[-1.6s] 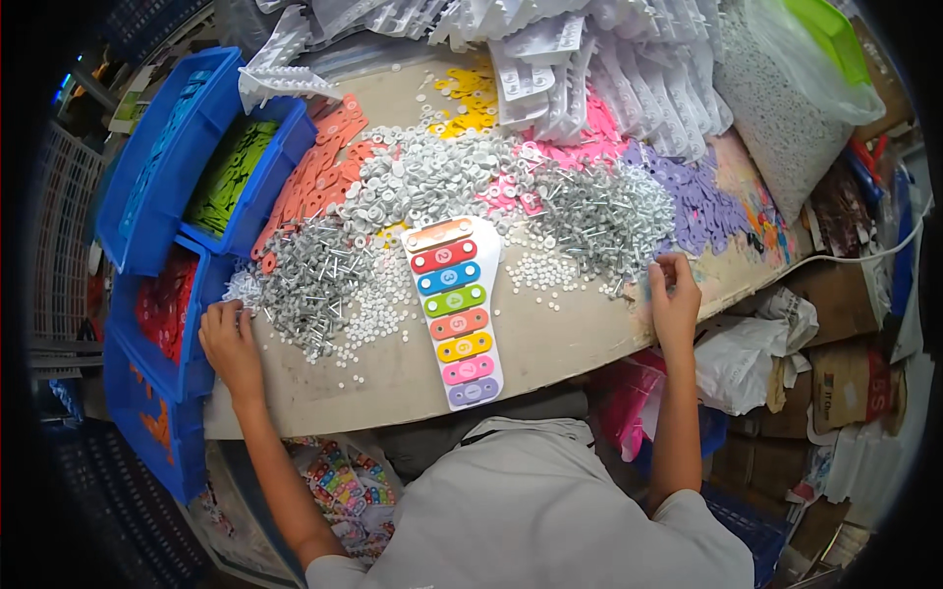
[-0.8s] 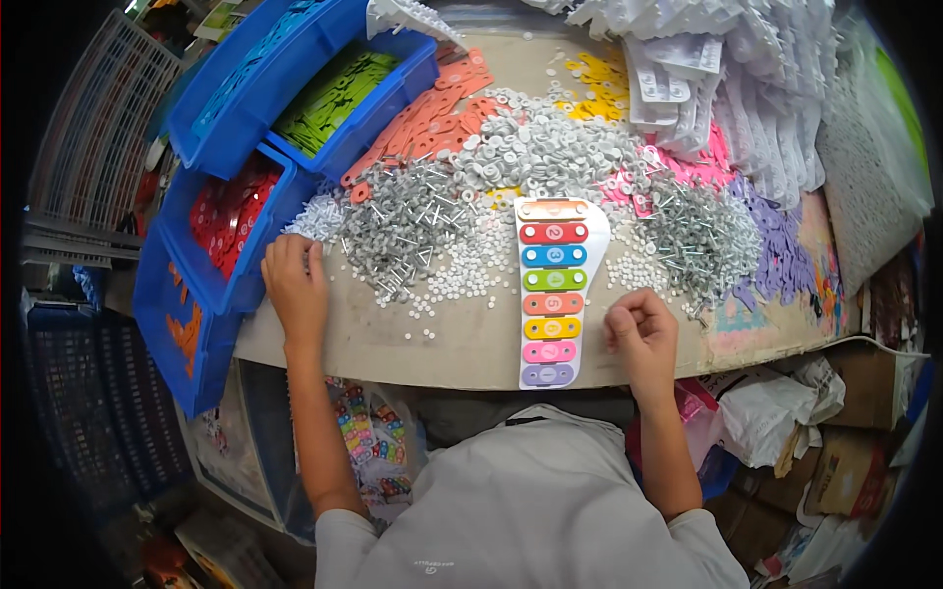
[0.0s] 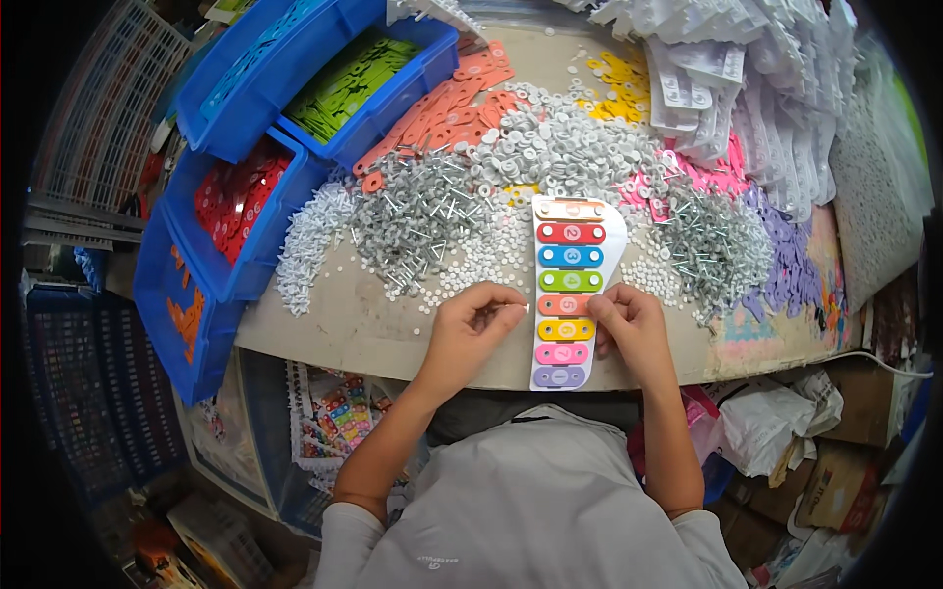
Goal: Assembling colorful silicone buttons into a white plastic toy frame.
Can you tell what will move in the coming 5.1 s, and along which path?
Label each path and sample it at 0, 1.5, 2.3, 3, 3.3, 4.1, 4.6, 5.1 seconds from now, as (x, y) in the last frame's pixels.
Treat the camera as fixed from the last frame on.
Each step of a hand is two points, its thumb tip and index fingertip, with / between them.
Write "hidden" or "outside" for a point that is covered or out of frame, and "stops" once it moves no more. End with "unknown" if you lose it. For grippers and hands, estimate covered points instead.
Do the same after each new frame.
left hand: (517, 311)/(517, 304) (555, 300)/(530, 273) (584, 296)/(555, 288) (336, 241)/(337, 231) (330, 237)/(330, 231) (509, 352)/(507, 344) (536, 354)/(539, 351) (553, 353)/(539, 317)
right hand: (592, 297)/(598, 314) (591, 297)/(593, 316) (594, 294)/(594, 312) (617, 301)/(615, 311) (714, 316)/(715, 316) (746, 319)/(747, 316) (588, 356)/(584, 353) (577, 352)/(584, 365)

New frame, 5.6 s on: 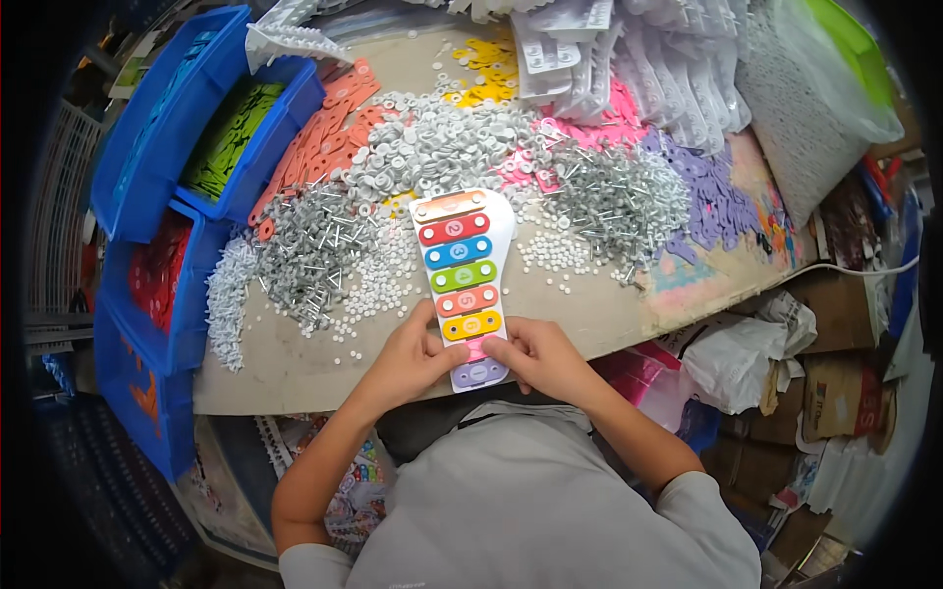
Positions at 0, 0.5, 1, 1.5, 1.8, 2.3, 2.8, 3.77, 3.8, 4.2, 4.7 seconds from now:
left hand: (469, 351)/(460, 312) (381, 343)/(382, 344) (246, 293)/(240, 289) (250, 288)/(248, 290) (251, 305)/(246, 303) (394, 337)/(396, 326) (441, 335)/(445, 318) (467, 325)/(454, 308) (470, 324)/(459, 306) (476, 319)/(473, 304) (264, 293)/(261, 288)
right hand: (487, 344)/(489, 353) (676, 248)/(677, 233) (681, 243)/(684, 239) (572, 294)/(567, 291) (514, 316)/(508, 315) (501, 318)/(506, 316) (498, 316)/(513, 312) (495, 319)/(499, 316) (495, 319)/(498, 316) (500, 312)/(500, 306) (543, 290)/(539, 292)

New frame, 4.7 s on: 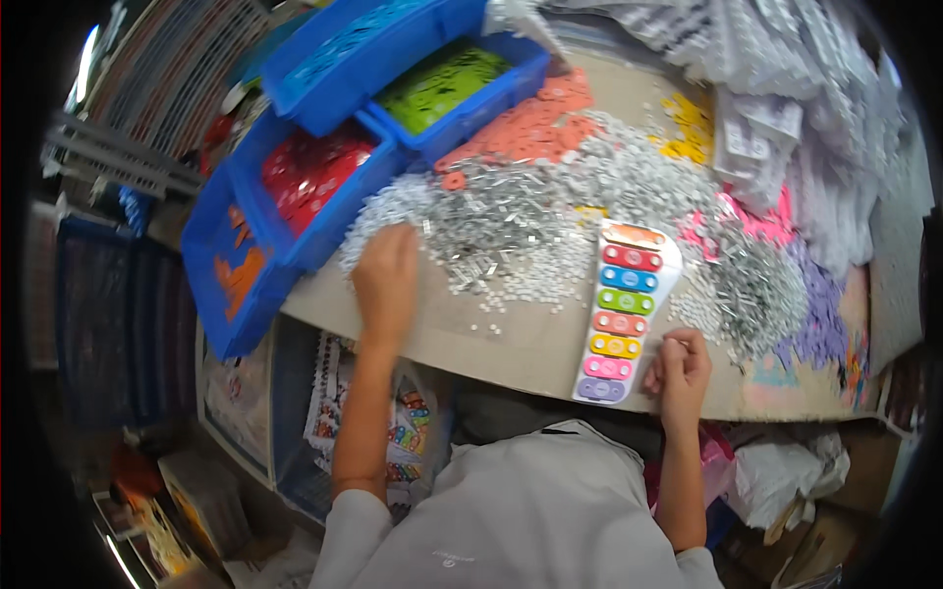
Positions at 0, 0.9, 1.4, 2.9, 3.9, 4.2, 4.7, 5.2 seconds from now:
white toy xylophone with colorful keys: (623, 312) (623, 312) (623, 312) (632, 300) (356, 432) (340, 423) hidden hidden
left hand: (416, 239)/(413, 233) (488, 314)/(490, 307) (572, 395)/(577, 386) (597, 399)/(584, 374) (377, 447)/(367, 456) (323, 424)/(317, 425) (546, 357)/(555, 346) (541, 341)/(547, 332)
right hand: (666, 338)/(660, 339) (786, 334)/(787, 335) (797, 339)/(800, 339) (620, 390)/(626, 370) (532, 398)/(526, 386) (527, 404)/(521, 395) (627, 300)/(633, 292) (679, 75)/(684, 60)

